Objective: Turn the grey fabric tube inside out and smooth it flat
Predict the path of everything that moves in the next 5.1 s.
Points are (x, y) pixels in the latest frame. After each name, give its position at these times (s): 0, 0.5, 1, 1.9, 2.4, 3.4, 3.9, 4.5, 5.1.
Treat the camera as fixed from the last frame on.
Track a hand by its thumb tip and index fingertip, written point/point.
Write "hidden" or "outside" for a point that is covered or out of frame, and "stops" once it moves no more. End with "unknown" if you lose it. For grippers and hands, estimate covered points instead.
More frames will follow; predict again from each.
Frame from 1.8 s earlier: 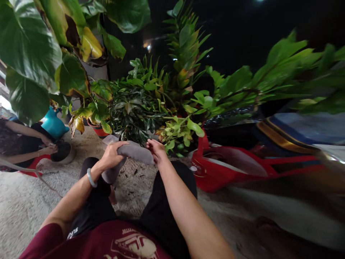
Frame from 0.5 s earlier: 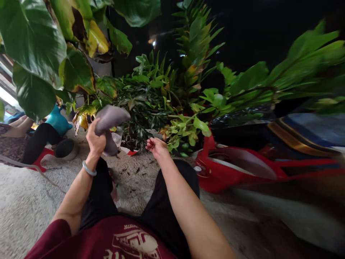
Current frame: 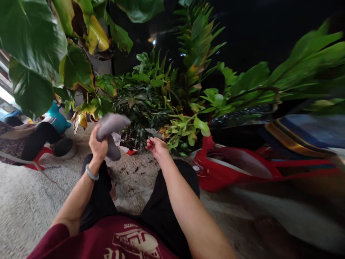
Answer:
grey fabric tube: (109, 131) (118, 151) (115, 148) (106, 115) (123, 115) (132, 143) (121, 147) (108, 141) (111, 137)
left hand: (105, 138)/(101, 126) (115, 154)/(116, 146) (115, 149)/(113, 145) (106, 121)/(100, 113) (119, 123)/(117, 111) (129, 143)/(134, 131) (117, 149)/(119, 138) (104, 145)/(102, 134) (108, 141)/(105, 131)
right hand: (147, 137)/(152, 139) (147, 136)/(151, 139) (150, 135)/(151, 137) (149, 134)/(151, 137) (148, 137)/(151, 140) (146, 140)/(144, 140) stops

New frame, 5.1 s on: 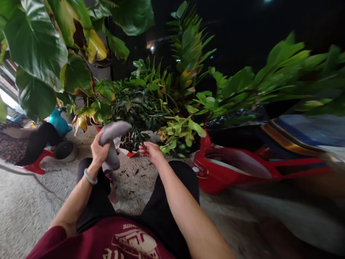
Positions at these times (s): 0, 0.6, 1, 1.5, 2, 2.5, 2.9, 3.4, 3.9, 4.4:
grey fabric tube: (110, 138) (110, 129) (120, 149) (136, 145) (120, 135) (115, 117) (127, 130) (134, 144) (127, 149) (113, 140)
left hand: (108, 143)/(105, 133) (108, 136)/(103, 125) (118, 150)/(117, 142) (130, 148)/(135, 139) (119, 142)/(118, 132) (115, 124)/(110, 113) (125, 137)/(125, 127) (131, 145)/(135, 134) (124, 149)/(127, 140) (113, 145)/(111, 135)

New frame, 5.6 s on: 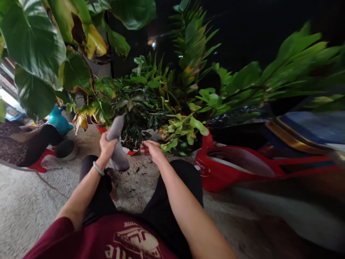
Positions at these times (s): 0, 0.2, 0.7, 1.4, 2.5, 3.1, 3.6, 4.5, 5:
grey fabric tube: (116, 140) (121, 156) (122, 158) (123, 146) (135, 140) (129, 143) (126, 152) (105, 121) (102, 118)
left hand: (116, 141)/(111, 135) (120, 153)/(116, 148) (117, 154)/(117, 146) (119, 149)/(119, 138) (132, 142)/(142, 133) (127, 145)/(135, 136) (124, 153)/(132, 144) (105, 127)/(99, 117) (102, 123)/(94, 113)

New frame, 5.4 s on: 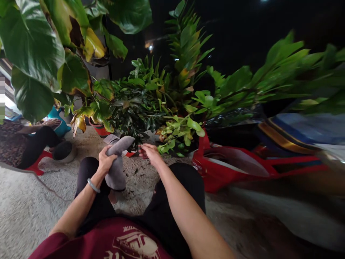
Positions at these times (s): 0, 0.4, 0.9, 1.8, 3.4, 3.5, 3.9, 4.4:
grey fabric tube: (116, 155) (113, 136) (118, 108) (133, 143) (131, 147) (131, 144) (136, 129) (106, 115)
left hand: (115, 151)/(113, 144) (112, 136)/(107, 128) (118, 121)/(115, 108) (130, 143)/(137, 133) (130, 147)/(136, 138) (127, 146)/(132, 136) (131, 136)/(135, 125) (105, 124)/(101, 113)

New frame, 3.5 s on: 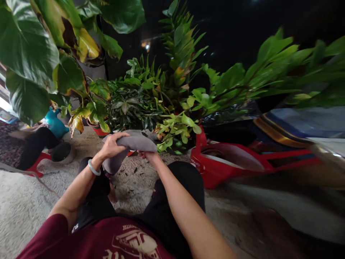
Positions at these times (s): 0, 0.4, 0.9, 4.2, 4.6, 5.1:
grey fabric tube: (128, 144) (133, 129) (102, 116) (132, 131) (127, 163) (138, 165)
left hand: (125, 146)/(129, 136) (128, 135)/(131, 124) (101, 125)/(97, 114) unknown

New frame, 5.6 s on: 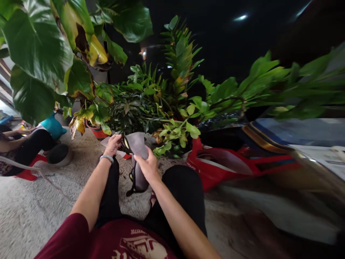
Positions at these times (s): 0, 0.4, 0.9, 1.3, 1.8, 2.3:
grey fabric tube: (139, 158) (149, 129) (148, 119) (144, 154) (138, 165) (137, 174)
right hand: (136, 153)/(142, 144) (145, 134)/(155, 124) (143, 126)/(154, 115) (140, 150)/(147, 140) (134, 156)/(139, 147) (134, 164)/(136, 155)

